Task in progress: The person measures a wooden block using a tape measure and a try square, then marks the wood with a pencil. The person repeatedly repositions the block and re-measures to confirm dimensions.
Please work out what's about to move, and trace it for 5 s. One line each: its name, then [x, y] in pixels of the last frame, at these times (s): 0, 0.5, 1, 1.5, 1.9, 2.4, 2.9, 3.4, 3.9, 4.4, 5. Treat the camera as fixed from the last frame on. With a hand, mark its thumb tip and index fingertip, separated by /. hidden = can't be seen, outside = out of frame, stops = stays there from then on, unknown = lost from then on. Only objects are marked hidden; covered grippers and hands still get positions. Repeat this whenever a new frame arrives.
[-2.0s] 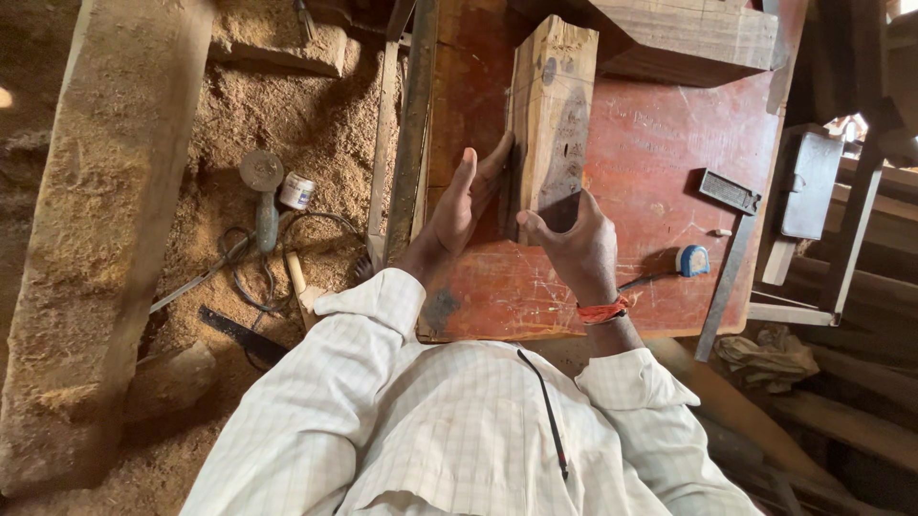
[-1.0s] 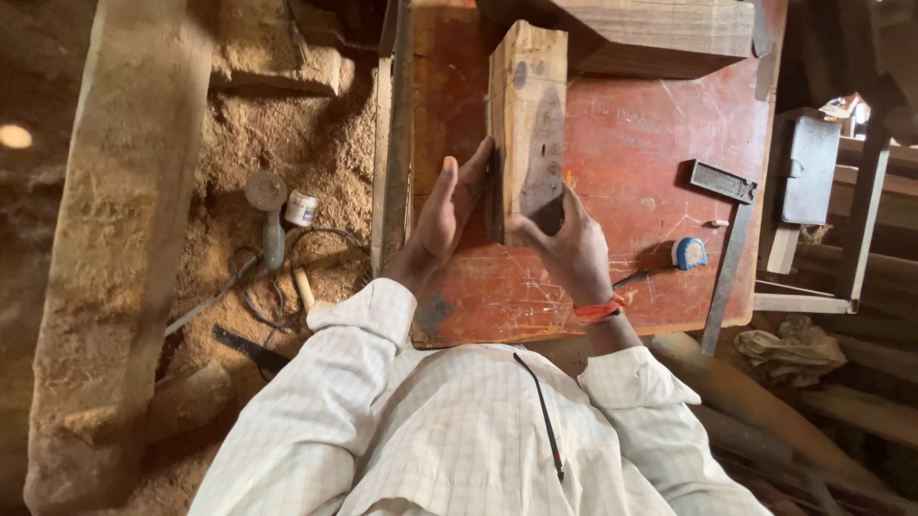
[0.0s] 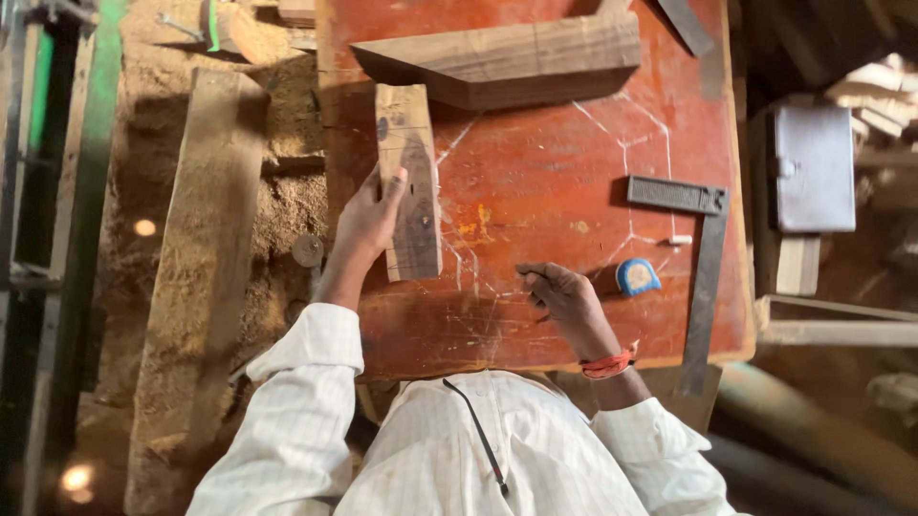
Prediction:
dark pencil: [536, 294] [445, 164] [448, 216] [439, 176] [506, 328] [512, 307] [526, 324] [555, 320] [555, 322] [548, 323] [661, 256]
left hand: [404, 169]/[385, 160] [412, 167]/[391, 167] [407, 164]/[391, 158] [408, 164]/[390, 167] [408, 171]/[394, 178] [412, 171]/[397, 182] [414, 168]/[393, 177] [406, 167]/[392, 177] [411, 168]/[392, 186] [416, 171]/[398, 188] [407, 170]/[383, 172]
right hand: [528, 278]/[518, 269] [450, 167]/[450, 162] [447, 216]/[445, 215] [442, 178]/[436, 176] [507, 332]/[497, 327] [512, 314]/[504, 305] [528, 324]/[520, 319] [554, 327]/[541, 314] [556, 331]/[546, 321] [545, 331]/[541, 321] [630, 286]/[656, 247]

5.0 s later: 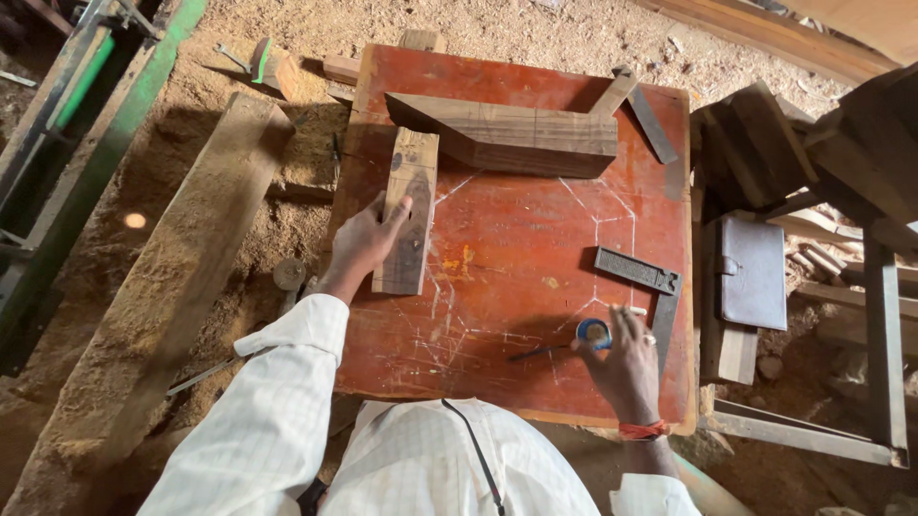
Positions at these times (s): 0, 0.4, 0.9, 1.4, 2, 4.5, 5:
blue and white tape measure: [594, 334] [540, 327] [405, 327] [375, 310] [357, 247] [361, 237] [361, 235]
dark pencil: [617, 317] [553, 299] [441, 283] hidden hidden hidden hidden
left hand: [401, 203]/[380, 204] [415, 310]/[419, 281] [416, 343]/[387, 270] [382, 297]/[376, 299] [366, 232]/[364, 228] stops
right hand: [586, 341]/[613, 308] [525, 350]/[538, 305] [433, 328]/[421, 299] [485, 222]/[487, 221] [480, 132]/[478, 128] unknown

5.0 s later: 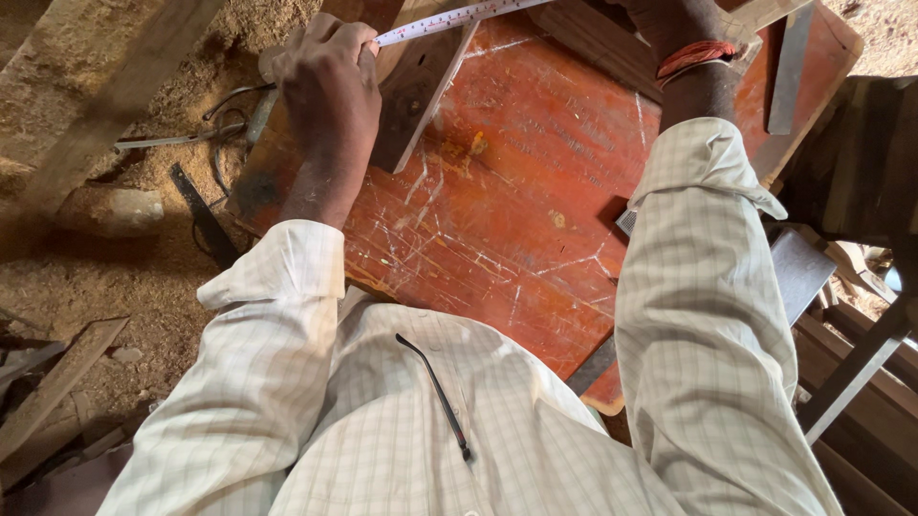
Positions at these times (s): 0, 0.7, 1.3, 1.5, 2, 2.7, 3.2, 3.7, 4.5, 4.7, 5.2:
blue and white tape measure: [359, 54] [312, 250] [378, 282] [375, 280] [376, 274] [378, 272] [377, 270] [378, 272] [320, 263] [327, 282] [308, 279]
left hand: [372, 46]/[363, 41] [332, 218]/[327, 227] [375, 230]/[359, 235] [376, 227]/[359, 232] [376, 221]/[360, 229] [377, 220]/[361, 229] [376, 219]/[361, 228] [377, 219]/[362, 227] [312, 223]/[320, 224] [323, 248]/[331, 248] [324, 263]/[324, 257]

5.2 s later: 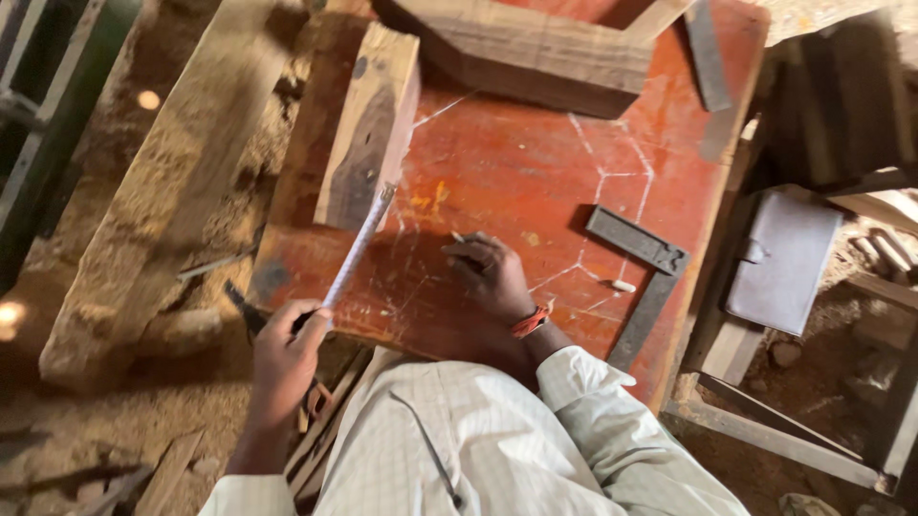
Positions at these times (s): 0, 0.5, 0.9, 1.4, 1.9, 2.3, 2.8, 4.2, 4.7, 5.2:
blue and white tape measure: [313, 330] [272, 275] [257, 216] [254, 169] [306, 144] [317, 142] [328, 142] [331, 140] [304, 246] [356, 281]
dark pencil: [460, 239] [459, 241] [456, 245] [462, 236] [466, 228] [470, 226] [469, 220] [474, 221] stops
left hand: [322, 313]/[324, 310] [287, 260]/[284, 256] [266, 196]/[271, 193] [270, 161]/[267, 159] [314, 132]/[312, 136] [324, 132]/[317, 137] [336, 131]/[329, 136] [338, 130]/[332, 133] [313, 228]/[302, 230] [346, 243]/[335, 246]
right hand: [452, 263]/[451, 249] [451, 264]/[449, 251] [439, 264]/[444, 252] [439, 252]/[447, 241] [445, 245]/[453, 233] [450, 242]/[457, 229] [449, 238]/[456, 224] [454, 239]/[460, 225] [458, 232]/[461, 219] [462, 237]/[464, 222]

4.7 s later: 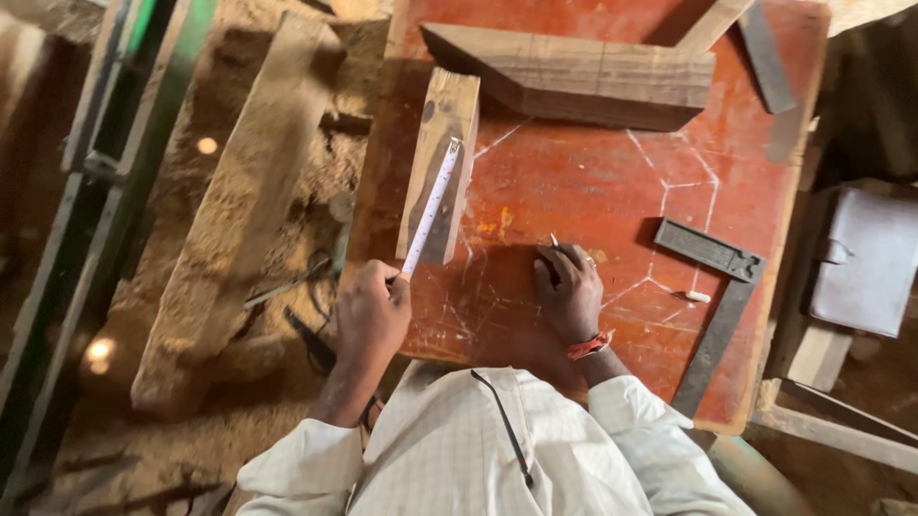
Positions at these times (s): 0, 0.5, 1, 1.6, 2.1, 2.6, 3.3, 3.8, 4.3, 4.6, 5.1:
blue and white tape measure: [394, 294] [443, 321] [450, 317] [449, 313] [454, 312] [455, 310] [452, 316] [482, 369] [495, 357] [496, 354] [595, 346]
dark pencil: [555, 244] [556, 245] [555, 247] [556, 249] [554, 248] [555, 247] [548, 249] [573, 250] [590, 264] [574, 270] [649, 334]
left hand: [401, 275]/[392, 278] [431, 285]/[421, 290] [439, 277]/[427, 283] [440, 274]/[429, 279] [444, 273]/[431, 279] [444, 272]/[433, 277] [441, 275]/[429, 280] [491, 337]/[484, 335] [501, 331]/[495, 327] [505, 332]/[495, 330] [428, 224]/[384, 188]
right hand: [539, 262]/[541, 248] [543, 266]/[543, 251] [543, 267]/[543, 252] [546, 270]/[545, 255] [544, 270]/[543, 255] [544, 269]/[542, 253] [540, 271]/[539, 256] [558, 266]/[561, 254] [591, 288]/[572, 267] [560, 283]/[558, 286] [639, 339]/[630, 332]

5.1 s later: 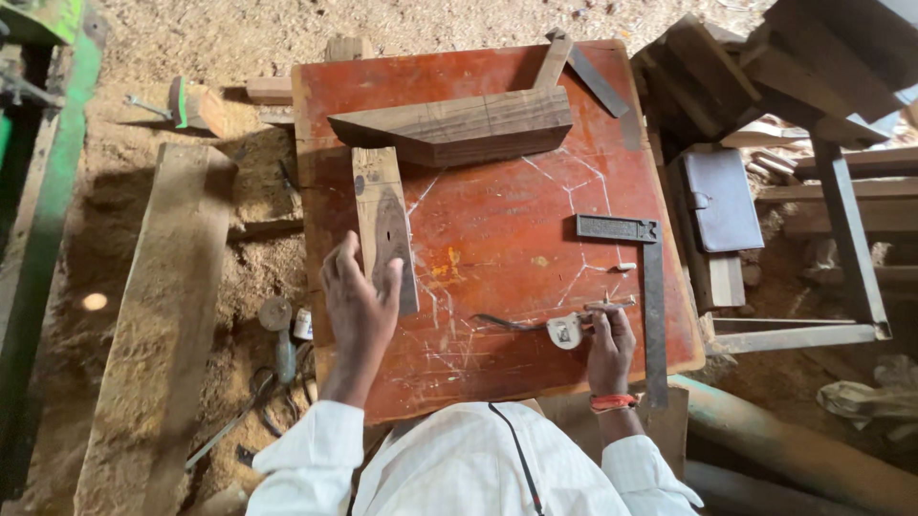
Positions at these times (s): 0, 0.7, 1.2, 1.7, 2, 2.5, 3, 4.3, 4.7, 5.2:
left hand: [400, 262]/[352, 241] [419, 250]/[345, 214] stops
right hand: [596, 314]/[588, 310] [586, 312]/[583, 314] [577, 310]/[578, 305] stops

